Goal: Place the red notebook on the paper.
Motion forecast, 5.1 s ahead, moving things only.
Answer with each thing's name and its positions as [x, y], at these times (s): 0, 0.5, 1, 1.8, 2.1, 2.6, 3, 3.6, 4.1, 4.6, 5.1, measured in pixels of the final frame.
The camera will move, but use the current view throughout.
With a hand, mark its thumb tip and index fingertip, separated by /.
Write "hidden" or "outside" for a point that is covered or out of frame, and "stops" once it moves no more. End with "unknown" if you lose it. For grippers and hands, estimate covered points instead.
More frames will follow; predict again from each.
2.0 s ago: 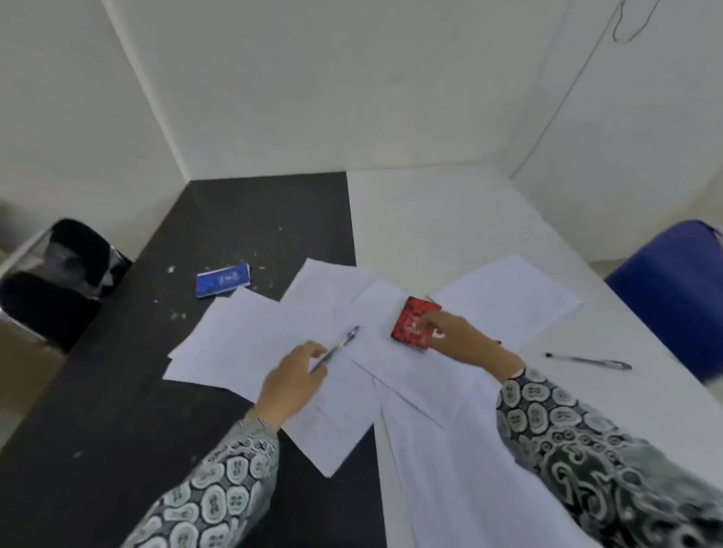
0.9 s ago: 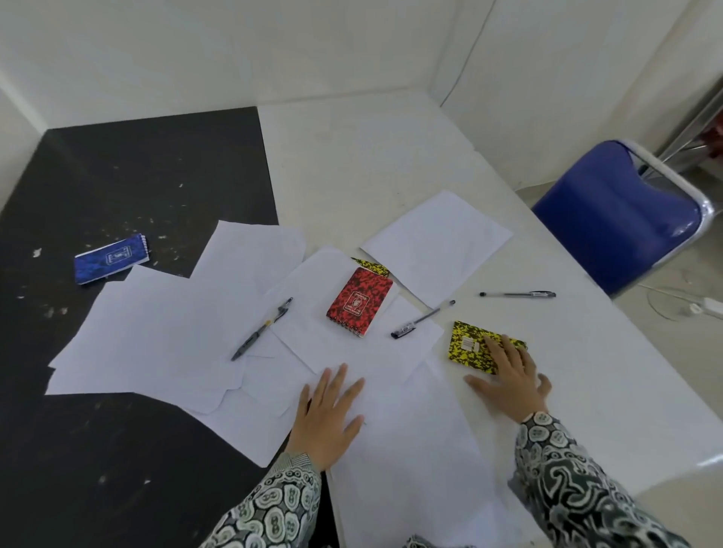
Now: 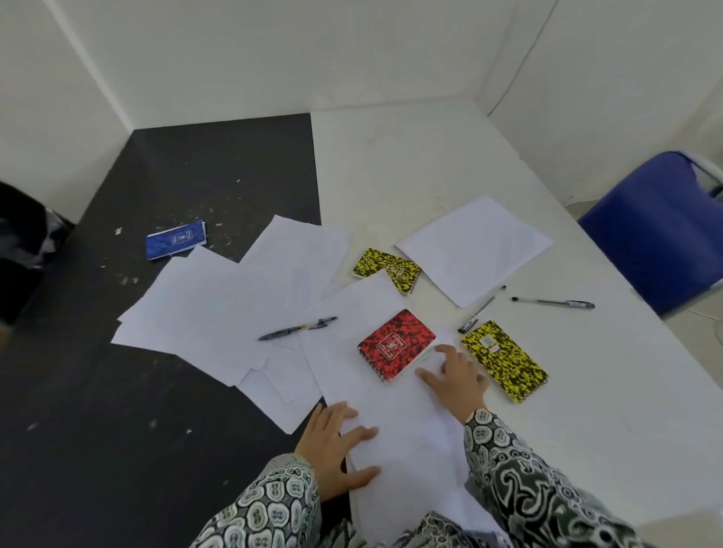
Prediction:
red notebook: [396, 345] [403, 346] [314, 380] [314, 380] [314, 380] [314, 380] [329, 359] [324, 350] [245, 422] [269, 441] [282, 440]
stack of white paper: [395, 418] [415, 420] [407, 416] [482, 345] [495, 341] [411, 327] [447, 325] [456, 383] [354, 426] [354, 403] [353, 400]
left hand: [380, 464]/[372, 445] [403, 388]/[408, 355] [373, 448]/[376, 404] [432, 374]/[416, 373] [426, 354]/[425, 331] [351, 340]/[329, 311] [340, 375]/[326, 341] [330, 382]/[320, 330] [255, 439]/[276, 383] [250, 470]/[254, 413] [262, 437]/[248, 414]
right hand: [418, 365]/[437, 346] [435, 402]/[466, 373] [442, 402]/[459, 412] [570, 374]/[587, 343] [545, 369]/[563, 340] [461, 321]/[471, 308] [512, 321]/[511, 310] [493, 341]/[482, 333] [357, 360]/[351, 339] [345, 350]/[343, 338] [343, 349]/[342, 346]

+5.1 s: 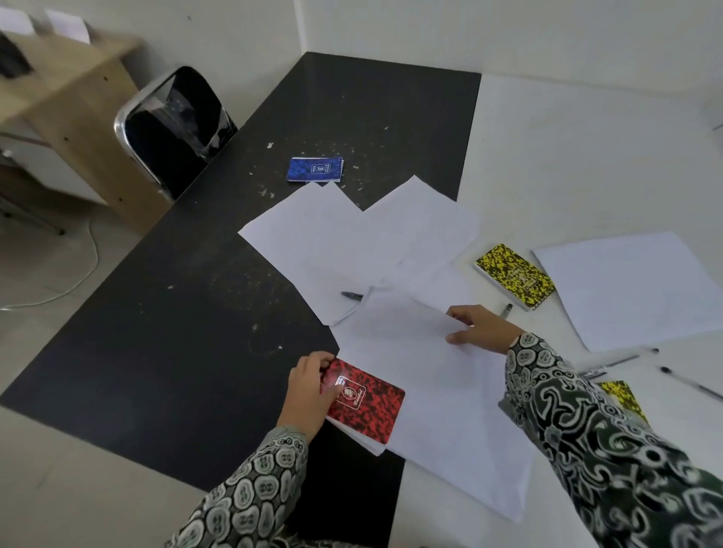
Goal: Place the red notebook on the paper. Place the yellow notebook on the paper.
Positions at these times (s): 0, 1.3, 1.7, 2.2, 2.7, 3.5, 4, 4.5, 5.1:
red notebook: [363, 400] [360, 409] [361, 410] [360, 409] [356, 410] [302, 360] [224, 292] [250, 295] [240, 294]
clear pen with black cap: [506, 312] [506, 312] [488, 315] [359, 353] [345, 353] [321, 345] [229, 270] [219, 297] [219, 302]
stack of white paper: [441, 395] [439, 420] [440, 420] [454, 409] [450, 407] [387, 404] [197, 362] [161, 308] [165, 300]
left hand: [340, 385]/[335, 358] [334, 389]/[349, 351] [332, 388]/[347, 352] [338, 390]/[343, 358] [337, 391]/[332, 365] [287, 347]/[268, 317] [204, 260]/[233, 245] [237, 307]/[254, 291] [271, 295]/[284, 275]
right hand: [444, 339]/[445, 336] [434, 335]/[445, 346] [498, 338]/[501, 323] [383, 369]/[349, 354] [363, 377]/[353, 359] [328, 310]/[324, 272] [226, 286]/[232, 281] [247, 310]/[252, 317] [332, 326]/[362, 302]

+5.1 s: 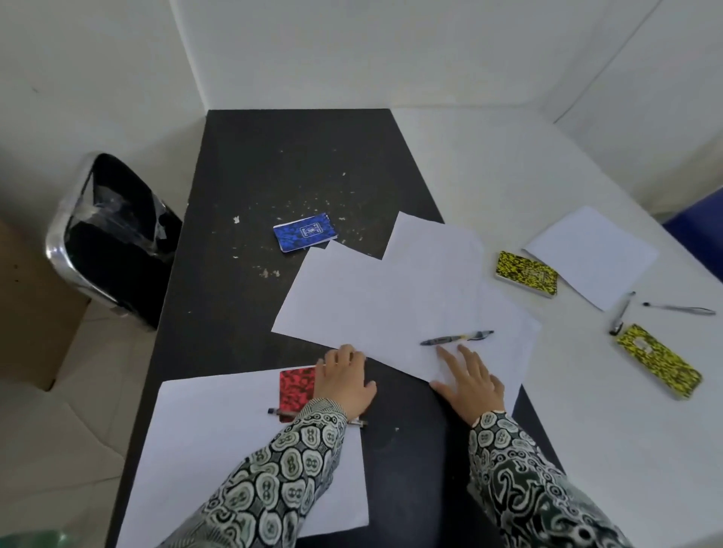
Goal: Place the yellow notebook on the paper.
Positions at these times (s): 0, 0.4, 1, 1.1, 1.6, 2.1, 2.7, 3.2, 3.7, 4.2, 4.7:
yellow notebook: [526, 273] [526, 273] [526, 273] [526, 273] [521, 272] [545, 266] [548, 291] [564, 229] [524, 300] [536, 307] [528, 318]
stack of white paper: [356, 305] [375, 304] [396, 317] [399, 318] [396, 312] [393, 270] [419, 323] [490, 345] [485, 372] [495, 376] [495, 385]
stack of white paper: [452, 288] [488, 290] [572, 240] stops
left hand: [371, 379]/[361, 353] [438, 378]/[428, 355] [417, 329]/[377, 344] [412, 328]/[370, 344] [391, 308]/[365, 299] [396, 251]/[380, 244] [425, 266]/[422, 257] [502, 299]/[496, 263] [478, 301]/[499, 292] [498, 299]/[501, 301] [500, 302]/[504, 309]
right hand: [431, 381]/[441, 346] [501, 358]/[512, 334] [480, 315]/[476, 285] [477, 315]/[473, 287] [530, 291]/[537, 259] [562, 278]/[540, 272] [577, 275]/[560, 269] [574, 238]/[565, 231] [553, 283]/[560, 268] [563, 292]/[568, 268] [556, 307]/[552, 282]

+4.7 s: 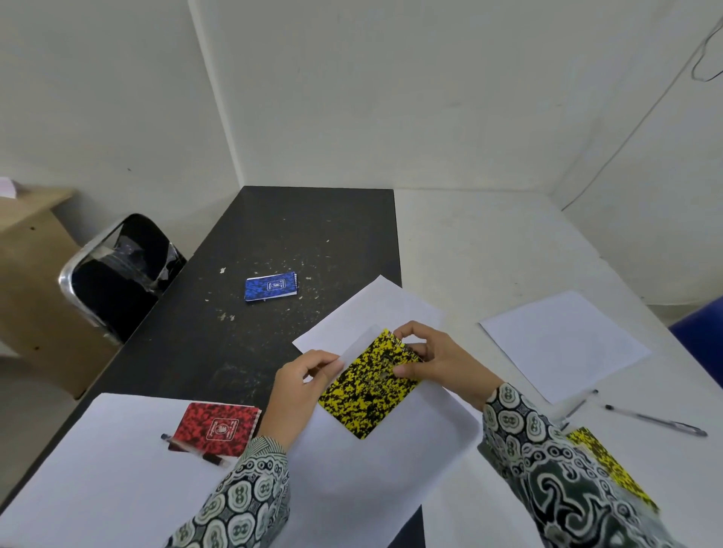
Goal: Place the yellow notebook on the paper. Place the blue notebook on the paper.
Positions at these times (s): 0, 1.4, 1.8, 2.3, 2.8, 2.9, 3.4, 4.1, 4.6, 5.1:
yellow notebook: [369, 383] [294, 417] [300, 367] [242, 313] [144, 299] [126, 303] [98, 297] [175, 262] [259, 294] [276, 293]
blue notebook: [271, 286] [271, 286] [271, 286] [271, 286] hidden hidden hidden [273, 284] [348, 279] [350, 280]
pen with gray grip: hidden [387, 388] [383, 297] [303, 306] [204, 299] [193, 283] [140, 299] [191, 274] [261, 310] [272, 301]
stack of white paper: [367, 458] [315, 489] [317, 447] [275, 390] [199, 378] [183, 383] [149, 377] [173, 323] [237, 335] [245, 325]
left hand: [341, 361]/[345, 369] [292, 415]/[291, 413] [295, 373]/[293, 367] [244, 324]/[239, 325] [130, 312]/[140, 315] [117, 316]/[125, 310] [81, 304]/[96, 301] [167, 258]/[168, 269] [258, 288]/[249, 289] [271, 288]/[274, 273]
right hand: [392, 375]/[391, 349] [408, 377]/[409, 376] [388, 304]/[383, 293] [291, 253]/[308, 250] [194, 233]/[215, 243] [186, 221]/[208, 230] [145, 238]/[143, 240] [258, 309]/[261, 289] [323, 313]/[344, 285] [324, 314]/[347, 287]

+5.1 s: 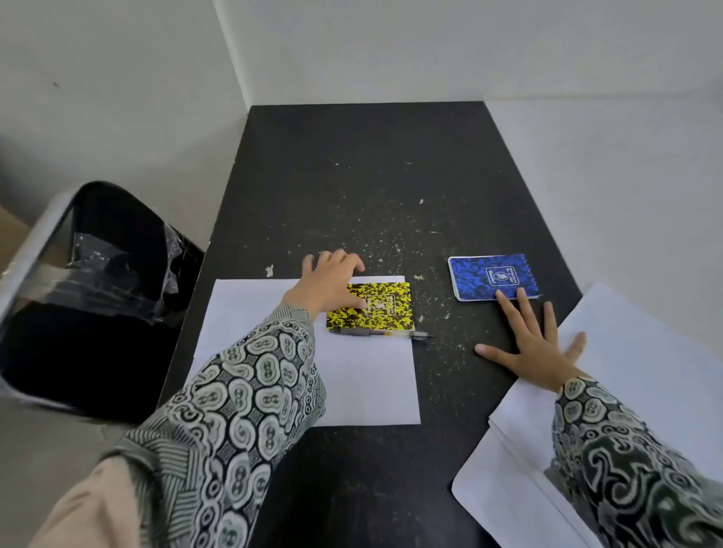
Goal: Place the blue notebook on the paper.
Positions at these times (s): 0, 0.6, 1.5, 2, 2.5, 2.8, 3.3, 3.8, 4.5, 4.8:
blue notebook: [494, 278] [490, 337] outside outside outside outside outside outside outside outside
stack of white paper: [322, 356] [300, 358] stops
stack of white paper: [633, 395] [633, 395] [633, 395] [686, 528] [656, 521] [647, 528] [645, 533] outside [700, 520] outside
left hand: [366, 303]/[361, 272] [334, 399]/[343, 382] outside outside outside outside outside outside outside outside
right hand: [473, 348]/[498, 294] [511, 353]/[528, 343] outside/[629, 508] outside outside outside outside outside outside outside

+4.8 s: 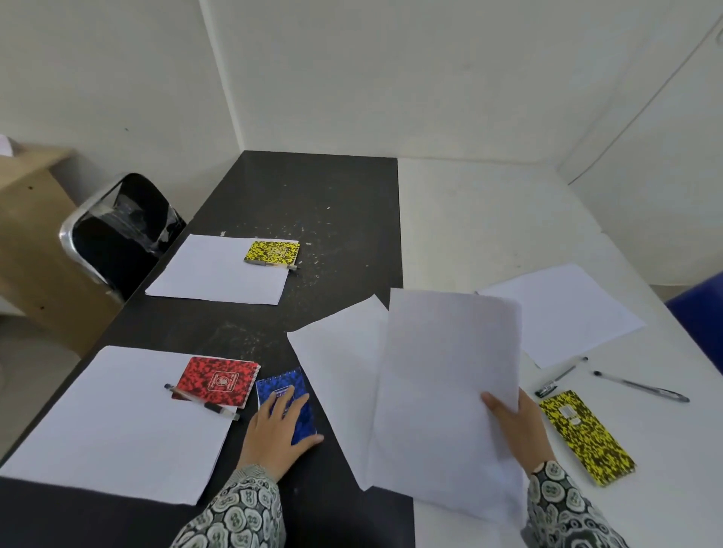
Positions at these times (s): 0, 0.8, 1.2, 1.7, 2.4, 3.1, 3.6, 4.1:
blue notebook: [286, 404] [292, 412] [304, 422] [303, 431] [397, 380] [397, 410] [389, 417] [381, 420]
clear pen with black cap: [560, 376] [560, 376] [560, 376] [560, 376] [560, 376] [562, 371] [498, 340] [397, 361]
stack of white paper: [448, 401] [401, 450] [384, 454] [383, 448] [467, 443] [472, 465] [463, 449] [468, 445]
left hand: [331, 436]/[303, 390] [299, 350]/[295, 373] [305, 383]/[303, 374] [294, 405]/[299, 383] [402, 357]/[409, 346] [402, 383]/[419, 365] [391, 390]/[414, 366] [382, 392]/[390, 373]
right hand: [483, 394]/[487, 383] [417, 405]/[417, 395] [392, 410]/[395, 400] [404, 410]/[407, 413] [497, 406]/[489, 394] [542, 388]/[542, 381] [498, 341]/[500, 336] [400, 370]/[394, 355]

